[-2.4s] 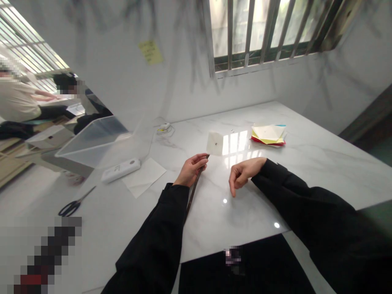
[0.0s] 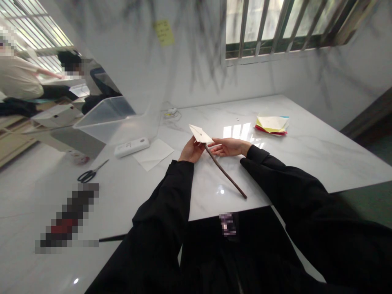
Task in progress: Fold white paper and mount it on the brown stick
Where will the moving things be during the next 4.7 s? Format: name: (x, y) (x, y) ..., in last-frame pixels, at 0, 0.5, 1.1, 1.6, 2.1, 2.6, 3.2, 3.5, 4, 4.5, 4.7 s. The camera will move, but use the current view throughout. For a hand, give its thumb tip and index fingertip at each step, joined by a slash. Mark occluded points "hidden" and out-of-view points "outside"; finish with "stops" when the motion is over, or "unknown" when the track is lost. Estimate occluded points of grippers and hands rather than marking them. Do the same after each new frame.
folded white paper: (200, 135) (207, 138) (207, 138) (207, 138) (210, 134) (206, 141) (205, 142) (200, 137) (203, 139) (213, 136) (215, 133)
brown stick: (222, 170) (221, 177) (218, 181) (210, 183) (227, 172) stops
small metal thumbtack: (201, 134) (207, 137) (208, 138) (208, 138) (212, 134) (207, 141) hidden hidden hidden hidden hidden
left hand: (199, 132)/(200, 129) (207, 133)/(208, 131) (208, 136)/(209, 133) (208, 137)/(208, 137) (199, 130)/(201, 134) (207, 138)/(204, 138) (203, 138)/(198, 136) (197, 141)/(193, 133) (201, 136)/(197, 133) (215, 145)/(197, 126) (211, 143)/(199, 128)
right hand: (211, 140)/(210, 147) (212, 138)/(211, 140) (212, 138)/(212, 138) (212, 137)/(214, 138) (216, 134)/(218, 135) (213, 136)/(212, 133) (218, 137)/(218, 138) (225, 135)/(223, 138) (220, 129)/(220, 133) (216, 141)/(217, 134) (219, 135)/(220, 132)

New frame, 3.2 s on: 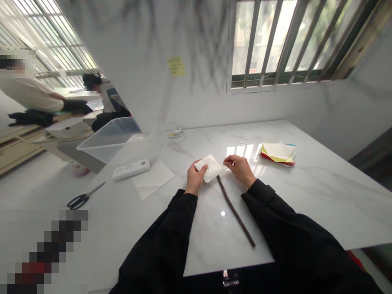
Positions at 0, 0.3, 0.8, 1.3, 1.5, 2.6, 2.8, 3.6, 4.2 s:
folded white paper: (210, 168) (205, 163) (208, 165) (219, 163) (221, 160) (220, 155) (216, 157) (219, 167) (217, 167)
left hand: (208, 164)/(204, 161) (203, 167)/(198, 158) (207, 162)/(202, 158) (221, 173)/(203, 151) (216, 170)/(205, 152) (211, 161)/(210, 158) (212, 162)/(211, 161) (213, 172)/(214, 160) (209, 166)/(207, 152)
right hand: (225, 162)/(224, 164) (231, 160)/(229, 162) (227, 156)/(227, 159) (222, 168)/(224, 161) (225, 162)/(227, 159) (228, 161)/(234, 157) (225, 163)/(232, 159) (229, 159)/(226, 151) (229, 158)/(228, 154)

